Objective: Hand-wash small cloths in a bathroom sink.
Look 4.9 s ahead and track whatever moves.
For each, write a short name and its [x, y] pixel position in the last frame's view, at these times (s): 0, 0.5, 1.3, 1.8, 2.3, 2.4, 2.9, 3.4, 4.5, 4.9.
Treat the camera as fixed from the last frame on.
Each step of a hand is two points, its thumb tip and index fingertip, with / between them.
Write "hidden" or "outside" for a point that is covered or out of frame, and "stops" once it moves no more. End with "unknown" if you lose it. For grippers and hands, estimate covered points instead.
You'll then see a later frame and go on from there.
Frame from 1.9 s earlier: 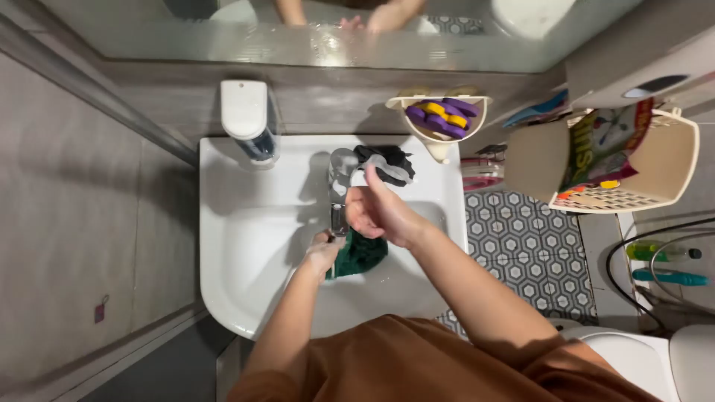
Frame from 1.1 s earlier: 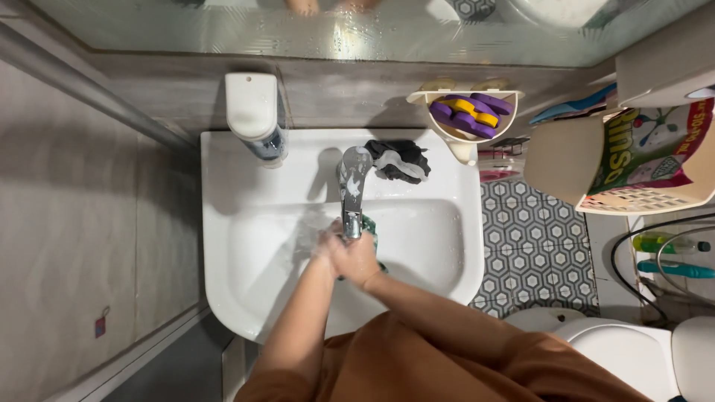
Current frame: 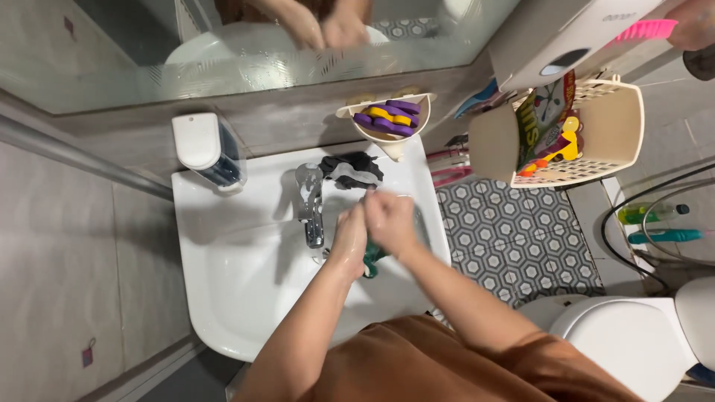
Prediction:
green cloth: [372, 255] [355, 265] [365, 264] [362, 241] [371, 226] [372, 228] [375, 213] [366, 253] [381, 217] [381, 218]
chrome faucet handle: [309, 190] [311, 203] [322, 200] stops
left hand: [360, 200]/[378, 207] [365, 241]/[370, 242] [355, 205]/[363, 205] [350, 204]/[354, 227] [365, 226]/[361, 219] [365, 216]/[363, 211] [362, 184]/[374, 184] [356, 186]/[375, 191] [372, 211]/[368, 201] [363, 197]/[362, 197]
right hand: [366, 193]/[374, 209] [321, 218]/[325, 211] [354, 202]/[362, 217] [374, 192]/[376, 214] [376, 215]/[382, 213] [380, 213]/[389, 211] [384, 182]/[392, 193] [362, 183]/[359, 195] [399, 234]/[389, 211] [398, 236]/[403, 218]

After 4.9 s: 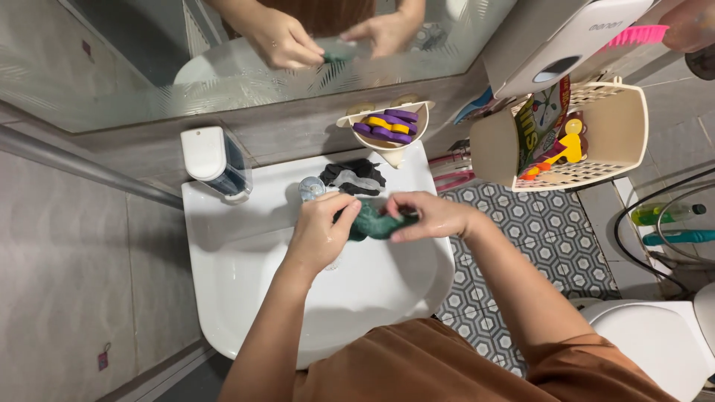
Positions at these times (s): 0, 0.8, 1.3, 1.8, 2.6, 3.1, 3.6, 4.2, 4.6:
green cloth: [377, 222] [379, 246] [375, 246] [372, 247] [374, 241] [352, 215] [371, 220] [375, 235] [371, 238]
left hand: [357, 203]/[356, 203] [376, 194]/[382, 199] [353, 203]/[368, 215] [363, 206]/[377, 213] [363, 190]/[383, 192] [361, 200]/[360, 223] [358, 198]/[360, 218] [363, 195]/[380, 205] [368, 195]/[388, 202]
right hand: [393, 240]/[399, 222] [375, 187]/[375, 203] [343, 234]/[347, 227] [379, 192]/[381, 219] [372, 190]/[368, 198] [356, 225]/[359, 230] [378, 180]/[388, 191] [371, 199]/[374, 211] [372, 184]/[361, 178]

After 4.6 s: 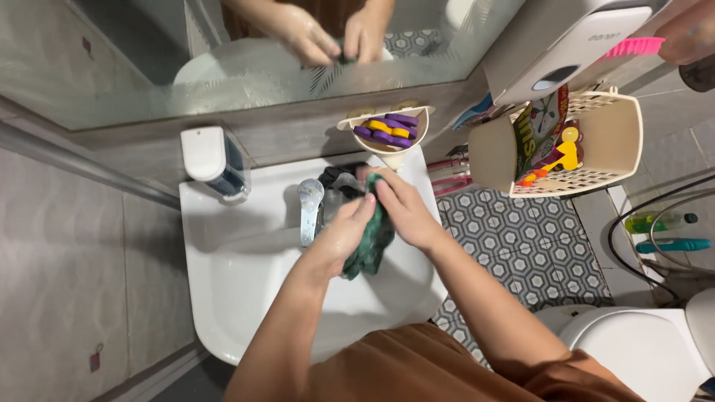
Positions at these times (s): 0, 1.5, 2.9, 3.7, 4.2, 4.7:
green cloth: [372, 238] [372, 251] [358, 242] [353, 275] [355, 270] [354, 304]
left hand: [370, 195]/[389, 202] [364, 204]/[376, 212] [352, 220]/[360, 231] [326, 255]/[342, 257] [343, 247]/[344, 251] [339, 256]/[348, 259]
right hand: [375, 184]/[364, 178] [372, 197]/[377, 213] [348, 241]/[353, 245] [359, 282]/[359, 274] [354, 236]/[350, 244] [337, 262]/[334, 266]

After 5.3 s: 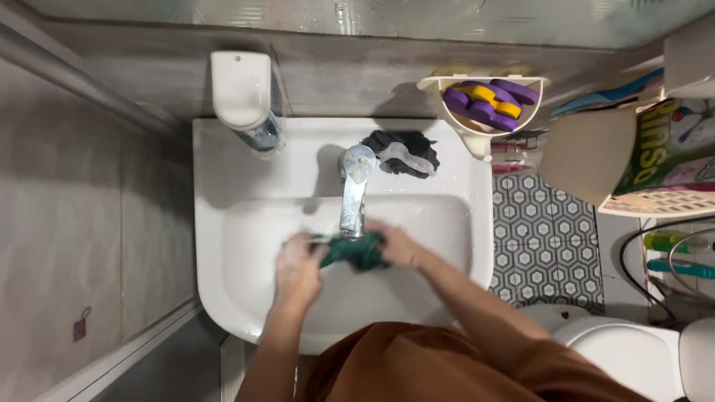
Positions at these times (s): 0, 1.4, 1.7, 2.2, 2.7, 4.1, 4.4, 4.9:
green cloth: [355, 251] [358, 257] [356, 250] [354, 249] [346, 250] [367, 273] [369, 247] [361, 252]
left hand: [313, 263]/[324, 247] [351, 275]/[339, 283] [358, 270]/[340, 252] [351, 264]/[348, 266] [338, 258]/[336, 257] [360, 268]/[360, 257] [333, 260]/[333, 245] [353, 259]/[346, 260]
right hand: [373, 247]/[364, 228] [375, 244]/[373, 236] [367, 248]/[371, 227] [356, 229]/[360, 224] [353, 239]/[363, 237] [336, 238]/[337, 225] [388, 221]/[392, 210] [376, 251]/[373, 245]

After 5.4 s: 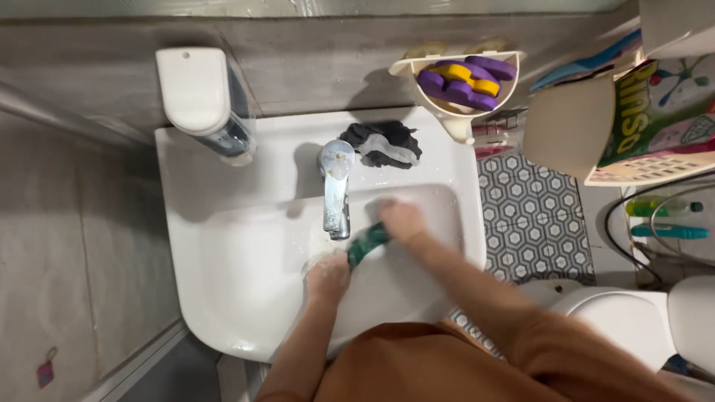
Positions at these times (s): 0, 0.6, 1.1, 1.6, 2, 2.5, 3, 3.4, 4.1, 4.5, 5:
green cloth: [366, 242] [360, 253] [367, 249] [379, 243] [377, 244] [355, 254] [358, 287] [368, 284] [358, 248] [346, 247] [365, 294]
left hand: [340, 261]/[339, 263] [336, 262]/[335, 264] [359, 258]/[359, 248] [387, 252]/[379, 262] [375, 254]/[372, 245] [337, 230]/[331, 229] [341, 234]/[350, 237] [357, 239]/[359, 242] [344, 237]/[336, 228] [333, 245]/[335, 235] [350, 234]/[364, 243]
right hand: [384, 222]/[382, 214] [378, 242]/[374, 237] [354, 243]/[363, 238] [370, 223]/[376, 223] [378, 205]/[385, 202] [358, 260]/[344, 238] [341, 239]/[342, 237] [363, 227]/[363, 235] [357, 269]/[353, 245] [351, 259]/[359, 245] [357, 237]/[357, 244]

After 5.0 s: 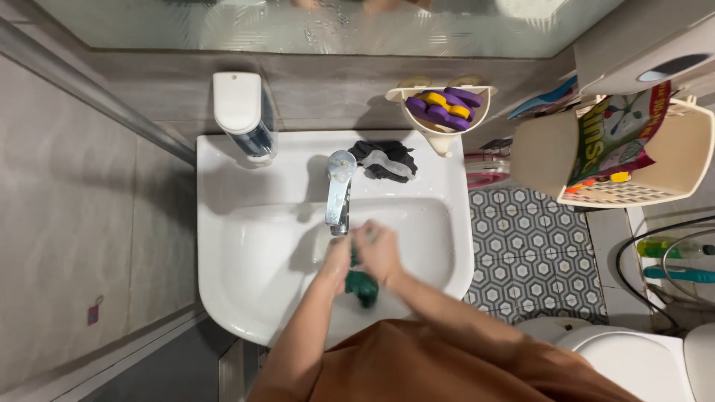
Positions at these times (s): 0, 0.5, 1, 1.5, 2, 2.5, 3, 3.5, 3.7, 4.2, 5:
green cloth: [360, 281] [355, 277] [373, 242] [363, 279] [364, 268] [375, 268] [356, 251] [349, 263] [351, 265] [336, 279] [353, 247]
left hand: [351, 229]/[363, 239] [348, 238]/[358, 248] [342, 240]/[347, 231] [354, 220]/[366, 221] [355, 220]/[370, 228] [358, 228]/[363, 234] [345, 235]/[348, 231] [340, 234]/[345, 231] [349, 225]/[353, 230] [320, 224]/[333, 229] [337, 230]/[343, 220]
right hand: [355, 230]/[355, 237] [356, 224]/[359, 229] [386, 237]/[387, 239] [365, 225]/[361, 232] [366, 217]/[368, 226] [359, 221]/[357, 225] [368, 205]/[368, 203] [368, 185]/[360, 223] [350, 226]/[349, 219] [327, 232]/[325, 236] [365, 217]/[368, 220]

